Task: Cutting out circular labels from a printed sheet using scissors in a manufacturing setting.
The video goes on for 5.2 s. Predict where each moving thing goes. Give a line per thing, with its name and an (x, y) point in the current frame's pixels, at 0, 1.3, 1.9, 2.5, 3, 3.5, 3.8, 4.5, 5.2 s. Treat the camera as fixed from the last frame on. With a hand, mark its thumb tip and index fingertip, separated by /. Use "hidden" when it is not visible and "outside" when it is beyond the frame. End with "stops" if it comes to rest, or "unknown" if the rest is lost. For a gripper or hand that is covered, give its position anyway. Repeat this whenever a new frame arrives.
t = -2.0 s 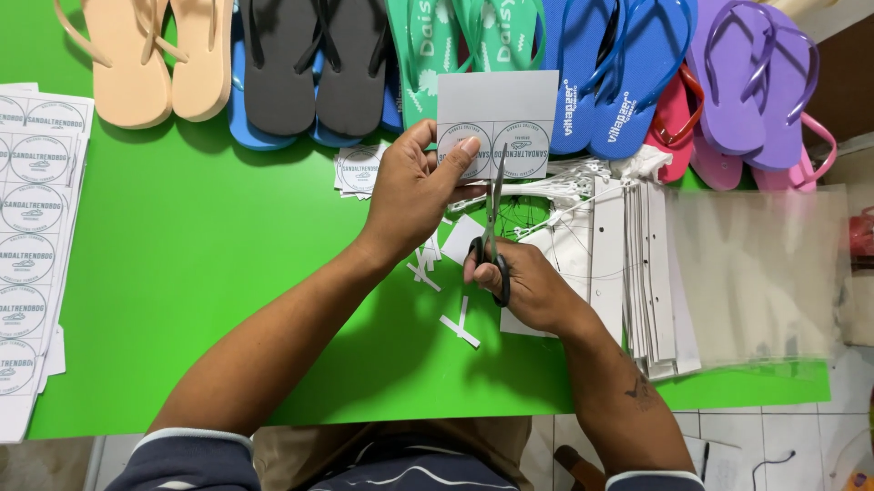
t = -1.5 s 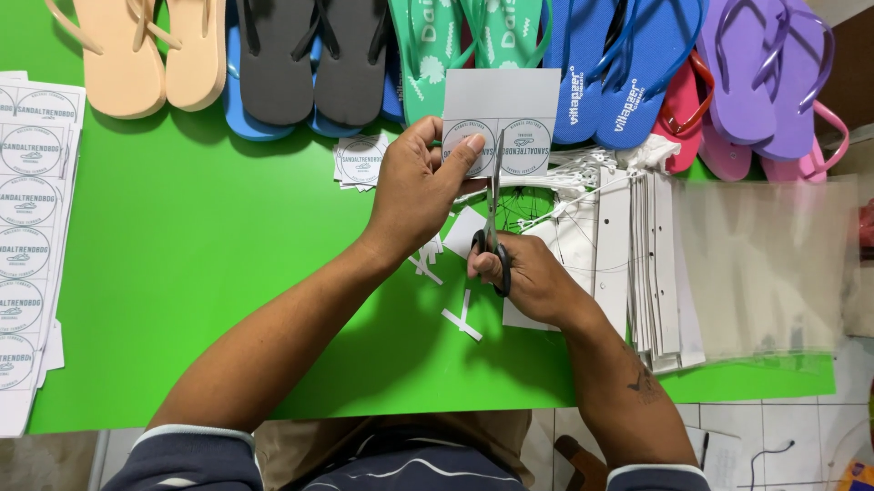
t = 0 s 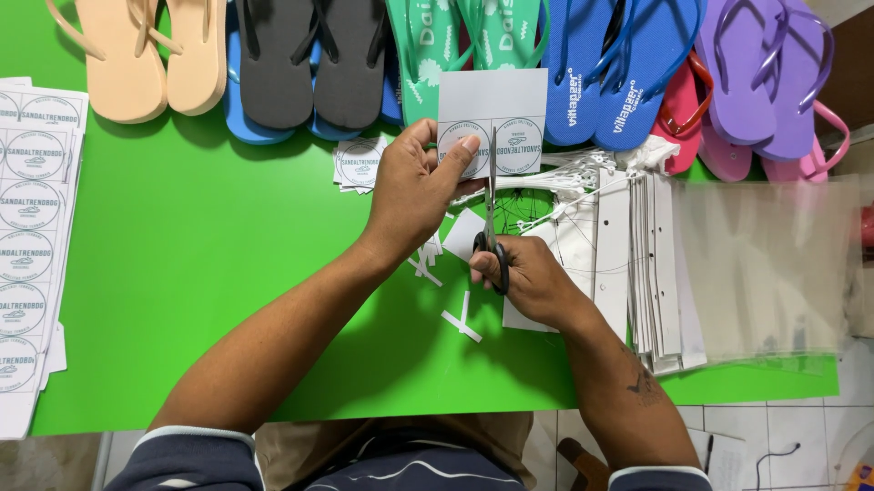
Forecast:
paper label with round logo: (518, 143) (511, 142) (516, 150) (520, 157) (523, 164) (519, 163) (517, 164) (522, 177) (527, 185)
paper label with round logo and blank end: (464, 127) (451, 130) (459, 133) (463, 138) (470, 145) (470, 148) (463, 154) (471, 164) (479, 172)
blank white paper offcut: (520, 93) (508, 89) (518, 98) (524, 105) (531, 115) (525, 115) (517, 117) (530, 135) (537, 143)
left hand: (478, 132)/(474, 135) (470, 119)/(465, 118) (467, 131)/(465, 127) (480, 133)/(478, 133) (481, 142)/(479, 143) (486, 143)/(483, 145) (482, 133)/(478, 133) (495, 146)/(491, 149) (497, 154)/(492, 154)

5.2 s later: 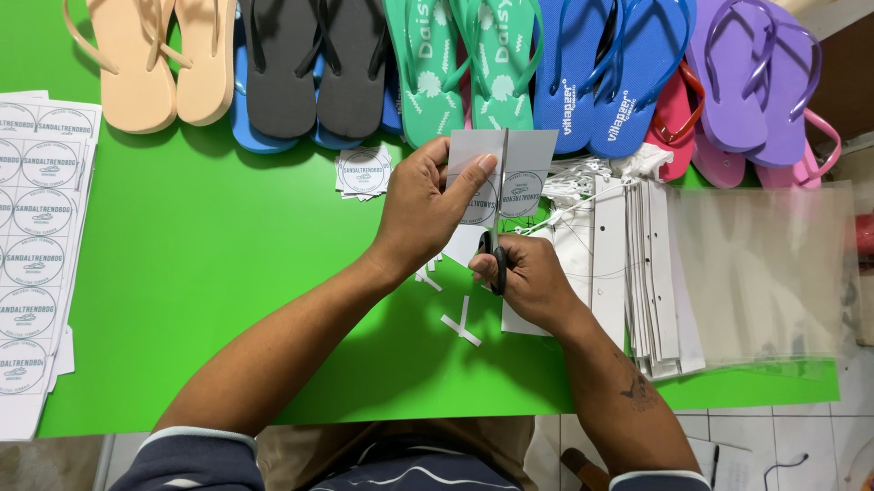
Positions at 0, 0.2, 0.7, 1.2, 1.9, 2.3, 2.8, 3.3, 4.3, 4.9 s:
black-handled scissors: (494, 229) (495, 228) (474, 246) (611, 204) (584, 184) (603, 178) (589, 183) (580, 199) (503, 233) (503, 232)
paper label with round logo: (522, 191) (522, 193) (477, 144) (499, 205) (504, 226) (513, 208) (503, 191) (481, 144) (485, 148) (486, 151)
paper label with round logo and blank end: (474, 177) (471, 176) (428, 150) (461, 194) (446, 185) (420, 276) (411, 310) stops
blank white paper offcut: (531, 150) (528, 151) (464, 94) (510, 164) (521, 192) (543, 180) (545, 189) (527, 142) (536, 145) (538, 150)
left hand: (492, 161)/(488, 162) (489, 162)/(486, 162) (443, 126)/(420, 111) (487, 188)/(475, 155) (453, 157)/(458, 153) (442, 261)/(443, 257) (492, 203)/(480, 195) (480, 153)/(474, 162) (490, 151)/(480, 164) (490, 156)/(482, 164)
right hand: (467, 253)/(480, 280) (468, 251)/(481, 283) (455, 272)/(477, 303) (530, 202)/(557, 193) (528, 199)/(564, 194) (547, 191)/(579, 190) (533, 203)/(563, 197) (538, 211)/(541, 194) (482, 264)/(472, 281) (479, 264)/(474, 282)

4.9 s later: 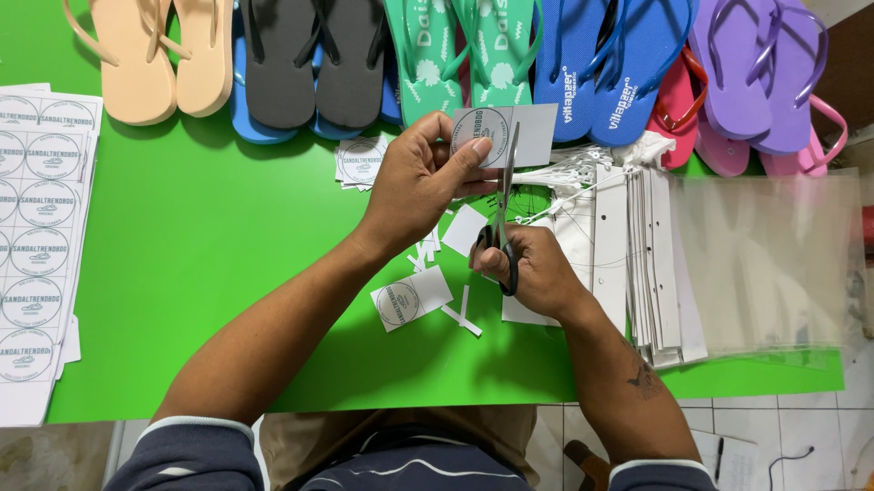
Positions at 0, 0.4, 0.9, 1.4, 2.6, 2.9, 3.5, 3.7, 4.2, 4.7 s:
paper label with round logo: (483, 136) (484, 139) (483, 138) (481, 135) (465, 140) (459, 144) (461, 145) (462, 145) (465, 150) (470, 154)
blank white paper offcut: (535, 135) (535, 136) (535, 134) (532, 131) (517, 133) (511, 136) (512, 135) (514, 139) (517, 143) (518, 146)
left hand: (487, 141)/(479, 150) (487, 144)/(480, 152) (488, 141)/(480, 150) (487, 139)/(478, 150) (478, 128)/(471, 137) (473, 127)/(468, 136) (474, 128)/(469, 137) (477, 130)/(471, 140) (481, 136)/(474, 142) (485, 141)/(478, 147)

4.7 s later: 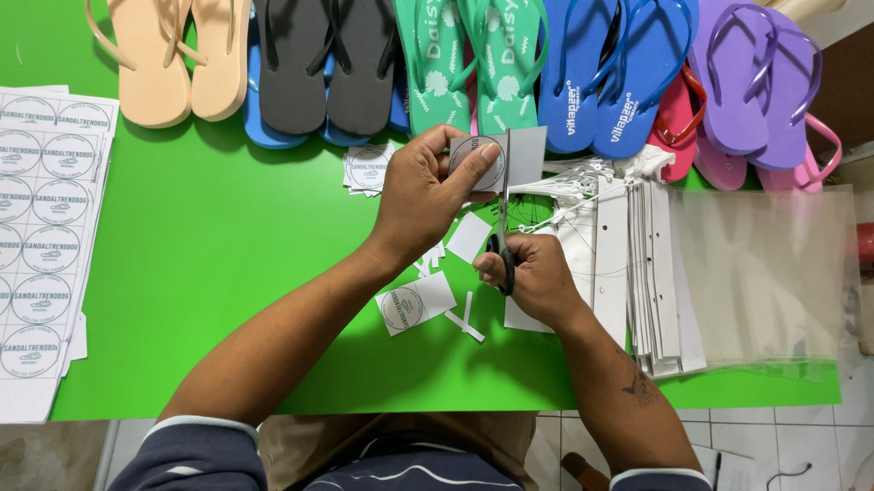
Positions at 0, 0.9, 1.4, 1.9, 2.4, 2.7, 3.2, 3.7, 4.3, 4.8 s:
black-handled scissors: (503, 226) (591, 212) (577, 207) (503, 228) stops
paper label with round logo: (478, 162) (489, 201) (497, 163) (484, 142) (483, 142) (483, 143) (483, 144) (482, 143) (481, 142) (472, 147)
blank white paper offcut: (527, 155) (521, 189) (518, 206) stops
left hand: (493, 151)/(486, 157) (524, 196)/(513, 141) (499, 179)/(487, 179) (491, 152)/(471, 155) (492, 153)/(468, 154) (492, 155)/(467, 156) (491, 156)/(468, 158) (492, 155)/(468, 154) (491, 152)/(470, 153) (492, 142)/(485, 146)
right hand: (473, 257)/(488, 281) (512, 220)/(549, 204) (536, 227)/(512, 212) (480, 260)/(474, 271) (483, 260)/(479, 278) (480, 260)/(482, 279) (480, 259)/(484, 281) (477, 258)/(483, 281) (476, 258)/(484, 283) (469, 261)/(485, 284)

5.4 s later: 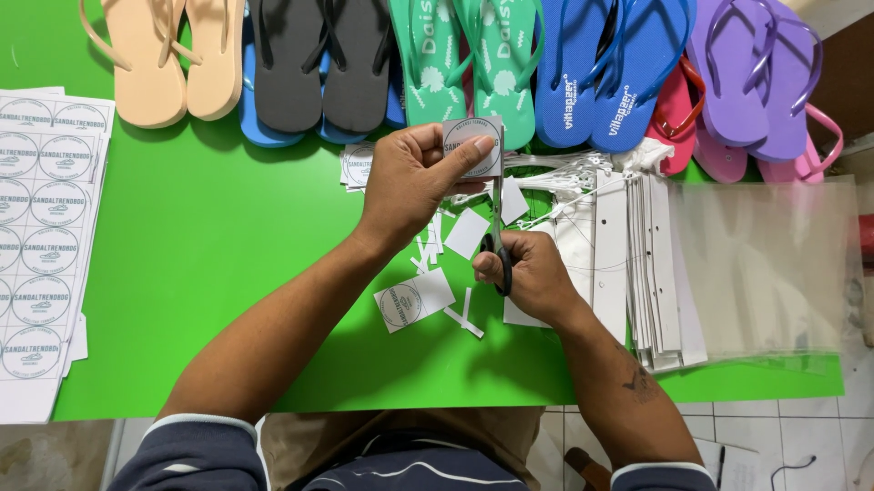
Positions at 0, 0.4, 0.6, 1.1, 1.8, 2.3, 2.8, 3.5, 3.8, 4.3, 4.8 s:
black-handled scissors: (497, 222) (499, 223) (501, 222) (599, 191) (609, 203) (618, 207) (530, 210) (503, 221) stops
paper label with round logo: (471, 147) (476, 152) (480, 158) (484, 163) (501, 193) (505, 189) (484, 159) stops
left hand: (490, 143)/(484, 146) (495, 150)/(490, 150) (499, 154)/(493, 154) (506, 158)/(498, 159) (504, 166)/(499, 173) (520, 195)/(510, 194) (491, 154)/(477, 159) stops
right hand: (467, 254)/(481, 277) (471, 252)/(482, 276) (474, 252)/(484, 274) (566, 211)/(531, 203) (526, 211)/(557, 198) (533, 211)/(561, 200) (506, 251)/(482, 236) (479, 249)/(474, 268) (478, 250)/(478, 273) stops

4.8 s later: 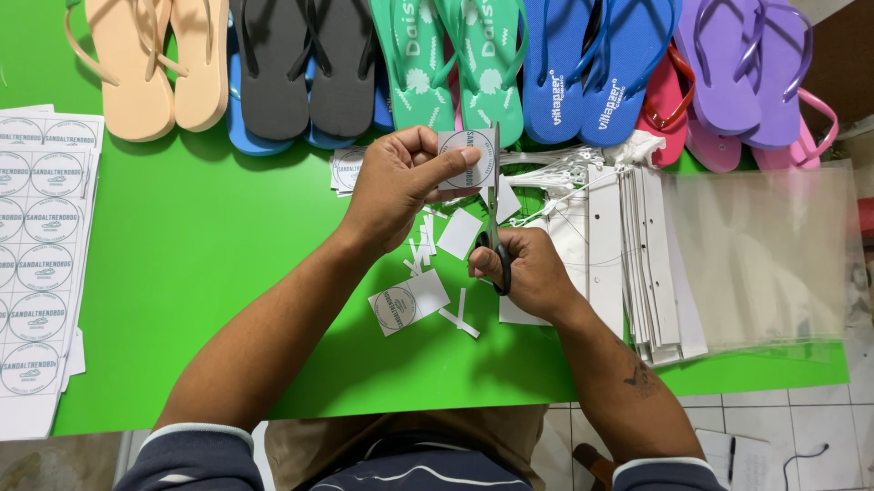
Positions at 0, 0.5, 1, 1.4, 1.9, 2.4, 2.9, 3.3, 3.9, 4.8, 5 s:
black-handled scissors: (493, 220) (556, 196) (595, 189) (590, 204) (615, 184) (617, 187) (615, 189) (607, 190) (608, 187) (587, 179) (580, 181)
paper label with round logo: (466, 158) (461, 149) (459, 160) (481, 179) (506, 192) (514, 175) (509, 176) (503, 179) (492, 173) (363, 163) (363, 167)
left hand: (476, 153)/(458, 156) (469, 142)/(455, 146) (418, 103)/(457, 137) (484, 175)/(480, 174) (499, 198)/(488, 199) (452, 135)/(482, 176) (476, 154)/(482, 179) (493, 181)/(482, 181) (480, 181)/(471, 181) (350, 153)/(341, 168) (350, 160)/(335, 176)
right hand: (465, 247)/(473, 274) (551, 213)/(496, 216) (576, 198)/(529, 196) (495, 216)/(526, 189) (540, 188)/(569, 178) (534, 189)/(565, 178) (531, 191)/(563, 179) (524, 195)/(555, 182) (532, 186)/(561, 178) (516, 188)/(542, 179) (508, 191)/(534, 183)

